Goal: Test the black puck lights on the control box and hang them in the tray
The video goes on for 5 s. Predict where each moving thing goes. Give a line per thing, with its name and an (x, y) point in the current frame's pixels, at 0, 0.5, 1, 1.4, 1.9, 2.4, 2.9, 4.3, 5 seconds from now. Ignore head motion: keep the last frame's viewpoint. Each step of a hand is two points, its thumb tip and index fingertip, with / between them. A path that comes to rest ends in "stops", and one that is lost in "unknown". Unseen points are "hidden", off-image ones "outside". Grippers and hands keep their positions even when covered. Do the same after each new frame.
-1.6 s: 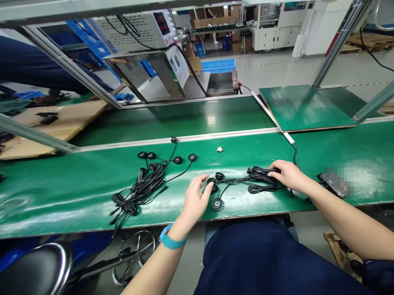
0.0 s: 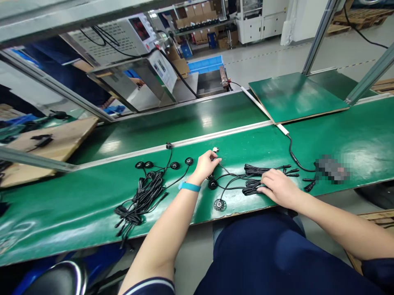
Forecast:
black puck light with cable: (252, 172) (251, 171) (250, 171) (250, 170) (249, 169) (249, 169) (249, 166) (250, 178) (247, 179)
black puck light with cable: (252, 168) (251, 168) (249, 168) (249, 167) (248, 167) (249, 152) (252, 152) (248, 152) (248, 152)
left hand: (220, 160)/(216, 159) (212, 169)/(209, 168) (213, 184)/(207, 179) (211, 180)/(208, 177) (213, 161)/(211, 159) (213, 165)/(211, 163) (217, 163)/(216, 156) (232, 219)/(228, 213) (213, 157)/(209, 159)
right hand: (259, 188)/(263, 187) (261, 170)/(264, 172) (259, 171)/(260, 171) (259, 169)/(259, 171) (257, 173)/(255, 172) (254, 153)/(255, 154) (259, 168)/(260, 169) (269, 190)/(262, 181) (252, 175)/(253, 171)

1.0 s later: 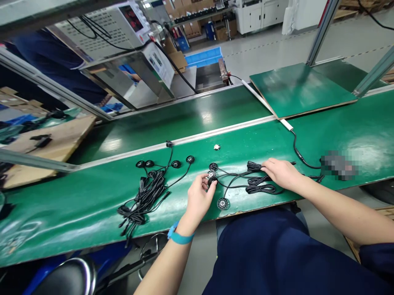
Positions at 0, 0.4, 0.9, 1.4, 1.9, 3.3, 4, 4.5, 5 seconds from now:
black puck light with cable: (254, 169) (254, 168) (253, 168) (253, 168) (253, 164) (254, 176) (251, 178) (252, 176) (248, 169)
black puck light with cable: (252, 166) (252, 165) (252, 165) (252, 149) stops
left hand: (216, 182)/(210, 177) (213, 178)/(211, 176) (215, 159)/(213, 156) (215, 163)/(213, 161) (219, 160)/(218, 153) (236, 218)/(232, 212) (215, 155)/(211, 157) (215, 158)/(210, 152) (216, 166)/(211, 159)
right hand: (263, 169)/(264, 169) (262, 167)/(263, 168) (261, 172)/(259, 170) (258, 150)/(258, 151) (263, 165)/(264, 166) (273, 188)/(265, 179) (256, 173)/(256, 169) (252, 168)/(255, 172) (252, 169)/(256, 171)

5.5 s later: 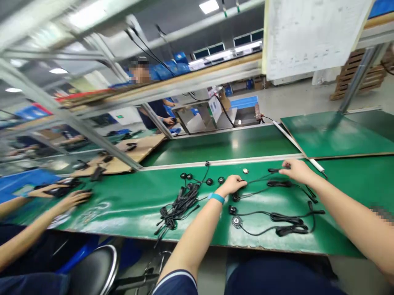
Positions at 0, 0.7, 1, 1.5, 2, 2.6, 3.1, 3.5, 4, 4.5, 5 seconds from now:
black puck light with cable: (277, 184) (277, 184) (277, 184) (273, 183) (277, 190) (264, 188) (277, 190) stops
black puck light with cable: (283, 218) (280, 218) (282, 204) stops
left hand: (246, 184)/(241, 186) (236, 208)/(231, 210) (233, 204)/(231, 203) (241, 199)/(236, 194) (238, 187)/(234, 190) (237, 187)/(233, 189) (231, 191)/(229, 192) (234, 230)/(228, 214) stops
right hand: (280, 170)/(283, 169) (299, 224)/(298, 222) (288, 202)/(290, 198) (284, 189)/(285, 183) (271, 168)/(271, 167) (244, 170)/(245, 171) (237, 209)/(238, 212) (233, 221)/(229, 222) (234, 220)/(231, 222) (232, 222)/(229, 223) (232, 225)/(231, 224)

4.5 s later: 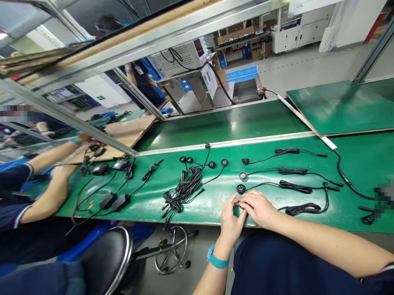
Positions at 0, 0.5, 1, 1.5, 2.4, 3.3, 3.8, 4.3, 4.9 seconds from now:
black puck light with cable: (298, 210) (296, 209) (285, 207) (277, 206) (296, 200) (289, 201) (291, 201) (296, 200) (297, 201)
left hand: (243, 208)/(236, 194) (242, 208)/(234, 194) (248, 204)/(238, 192) (325, 193)/(320, 191) (354, 205)/(353, 206) (338, 213)/(350, 206) unknown
right hand: (242, 204)/(238, 205) (241, 205)/(239, 205) (341, 201)/(337, 194) (354, 208)/(355, 208) (361, 206)/(350, 204) (370, 210)/(361, 204) (393, 225)/outside outside (393, 222)/outside

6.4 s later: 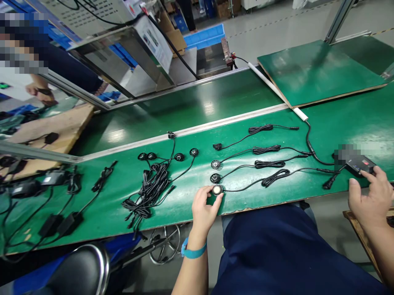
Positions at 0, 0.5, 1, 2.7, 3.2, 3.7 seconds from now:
black puck light with cable: (274, 178) (273, 178) (273, 178) hidden (276, 178) (245, 194)
left hand: (220, 194)/(215, 189) (220, 195)/(216, 188) (215, 190)/(217, 191) (217, 173)/(218, 172) (318, 179)/(315, 180) (305, 162)/(304, 163)

